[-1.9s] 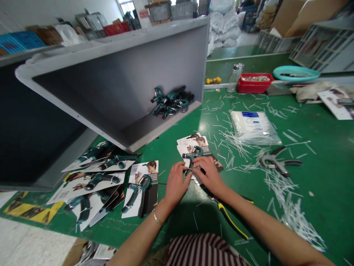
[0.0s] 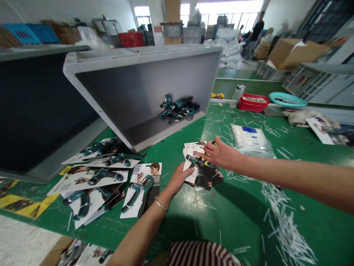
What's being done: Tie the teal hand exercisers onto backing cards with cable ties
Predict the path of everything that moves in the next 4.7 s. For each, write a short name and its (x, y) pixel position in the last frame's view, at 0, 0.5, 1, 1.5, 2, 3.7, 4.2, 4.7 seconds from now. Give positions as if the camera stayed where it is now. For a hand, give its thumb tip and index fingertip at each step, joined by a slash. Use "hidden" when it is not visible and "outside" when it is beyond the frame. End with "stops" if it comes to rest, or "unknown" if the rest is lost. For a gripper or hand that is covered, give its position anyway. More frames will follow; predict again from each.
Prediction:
teal hand exerciser on backing card: (198, 168) (199, 168) (198, 168) (201, 166) (194, 152) (65, 186) (79, 177) outside
yellow-handled cutting pliers: (209, 157) (206, 154) (204, 158) (219, 172) (214, 187) hidden hidden hidden
pile of carded hand exercisers: (97, 178) (97, 178) (97, 178) (97, 178) (97, 178) (98, 184) (111, 176) outside
left hand: (194, 169)/(192, 164) (194, 169)/(193, 166) (195, 169)/(193, 166) (194, 167)/(195, 168) (191, 164)/(189, 162) (42, 196)/(49, 198) (40, 201)/(53, 191) unknown
right hand: (210, 155)/(197, 156) (206, 156)/(195, 160) (206, 157)/(197, 159) (223, 175)/(218, 170) (211, 194)/(211, 176) (94, 151)/(100, 145) (94, 158)/(104, 149) outside

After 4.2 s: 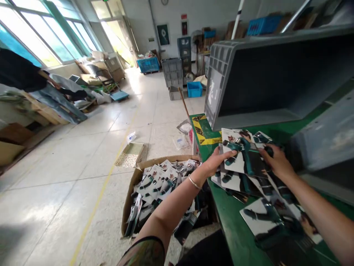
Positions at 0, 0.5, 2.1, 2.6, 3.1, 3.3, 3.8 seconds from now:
teal hand exerciser on backing card: (242, 151) (161, 169) (141, 198) (133, 203) (144, 223) (143, 221) (142, 210)
pile of carded hand exercisers: (246, 168) (165, 178) (149, 204) (142, 207) (144, 218) (144, 215) (142, 216)
teal hand exerciser on backing card: (279, 229) (279, 229) (279, 229) (225, 232) (181, 234) (167, 235) (173, 218)
right hand: (260, 148)/(264, 145) (177, 172)/(178, 164) unknown

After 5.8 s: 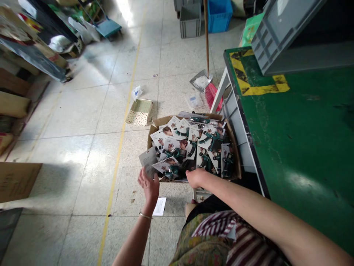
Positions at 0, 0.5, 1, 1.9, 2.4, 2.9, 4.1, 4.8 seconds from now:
teal hand exerciser on backing card: (169, 169) (172, 158) (173, 159) (170, 161) (177, 158) (177, 158) hidden hidden
pile of carded hand exercisers: (167, 159) (167, 159) (168, 162) (165, 166) (166, 165) (167, 162) (169, 158) (169, 155)
teal hand exerciser on backing card: (185, 178) (199, 174) (196, 177) (181, 169) (180, 173) (180, 171) (182, 169) (182, 169)
left hand: (158, 172)/(151, 165) (163, 179)/(166, 180) (164, 154)/(163, 146) (164, 162)/(167, 161) unknown
right hand: (196, 185)/(189, 174) (210, 174)/(206, 168) (204, 175)/(200, 174) (185, 171)/(180, 168) (189, 177)/(186, 168) (191, 171)/(188, 165) (200, 198)/(200, 196) (199, 201)/(198, 201)

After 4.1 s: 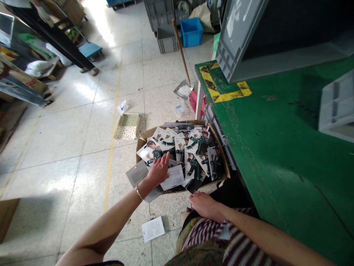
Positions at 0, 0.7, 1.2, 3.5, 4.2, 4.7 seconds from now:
left hand: (169, 176)/(170, 155) (181, 162)/(183, 154) (186, 156)/(190, 150) outside outside outside
right hand: (193, 205)/(192, 204) (191, 209)/(190, 209) (286, 236)/(267, 221) unknown

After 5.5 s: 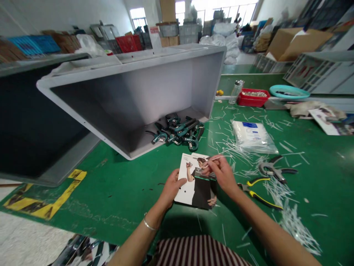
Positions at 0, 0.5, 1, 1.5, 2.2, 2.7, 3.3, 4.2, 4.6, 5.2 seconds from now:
stack of printed backing cards: (199, 185) (213, 173) stops
printed backing card: (194, 181) (192, 180) (193, 180) (194, 184) (196, 185) (196, 186) (193, 184) (188, 175) (184, 173) (193, 188)
white cable tie: (212, 160) (208, 173) (208, 174) (202, 176) (202, 175) (201, 175) (197, 182) hidden hidden hidden
left hand: (188, 179)/(185, 170) (185, 178)/(185, 173) (191, 180)/(188, 173) (192, 183)/(192, 172) (192, 187)/(197, 184) (191, 190)/(193, 190) (188, 186)/(187, 176) (180, 177)/(178, 171) (172, 172)/(172, 166) (175, 176)/(177, 172)
right hand: (212, 160)/(213, 160) (202, 172)/(198, 173) (202, 174)/(197, 174) (197, 177)/(196, 178) (200, 176)/(198, 175) (200, 177)/(197, 176) (197, 184)/(192, 183) (229, 150)/(228, 151) (233, 144)/(233, 147) (228, 150)/(227, 153)

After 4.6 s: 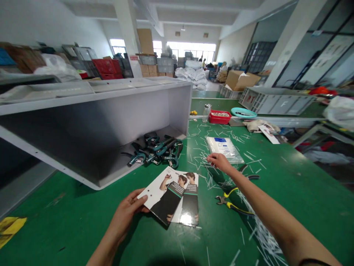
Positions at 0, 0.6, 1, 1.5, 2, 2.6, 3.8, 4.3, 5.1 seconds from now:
printed backing card: (163, 196) (172, 211) (182, 208) (186, 204) (190, 207) (185, 210) (184, 201) (185, 197) (177, 187)
white cable tie: (206, 160) (204, 170) (190, 179) (181, 191) (181, 184) (176, 186) (173, 179) (174, 176) hidden
left hand: (149, 197)/(149, 190) (153, 201)/(155, 195) (167, 193)/(169, 189) (171, 189)/(175, 187) (166, 212)/(170, 212) (166, 198)/(170, 195) (172, 193)/(172, 188) (171, 186)/(171, 183) (168, 197)/(163, 196)
right hand: (207, 158)/(208, 161) (203, 165)/(203, 168) (190, 180)/(190, 178) (178, 188)/(177, 188) (179, 186)/(181, 186) (174, 188)/(176, 189) (173, 180)/(172, 183) (175, 180)/(174, 179) (178, 152)/(173, 149)

